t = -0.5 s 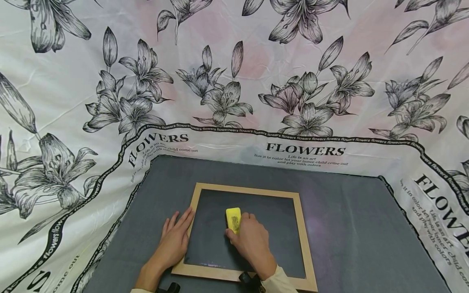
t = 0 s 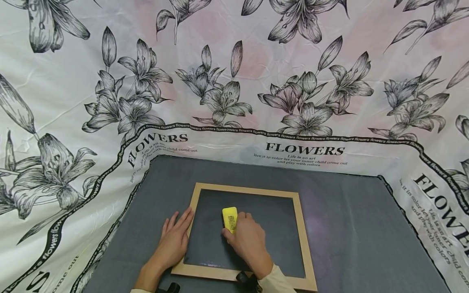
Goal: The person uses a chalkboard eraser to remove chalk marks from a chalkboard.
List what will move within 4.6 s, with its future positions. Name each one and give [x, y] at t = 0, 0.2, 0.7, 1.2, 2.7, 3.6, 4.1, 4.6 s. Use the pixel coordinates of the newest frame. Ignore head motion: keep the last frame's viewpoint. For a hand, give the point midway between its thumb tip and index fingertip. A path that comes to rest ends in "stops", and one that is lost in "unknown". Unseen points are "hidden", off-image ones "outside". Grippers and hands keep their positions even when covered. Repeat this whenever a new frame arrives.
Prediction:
yellow chalkboard eraser: [231, 221] [229, 220] [226, 220] [224, 220] [213, 220] [207, 233] [208, 245] [240, 215]
right hand: [235, 224] [233, 223] [230, 222] [228, 222] [218, 221] [213, 231] [213, 242] [240, 217]

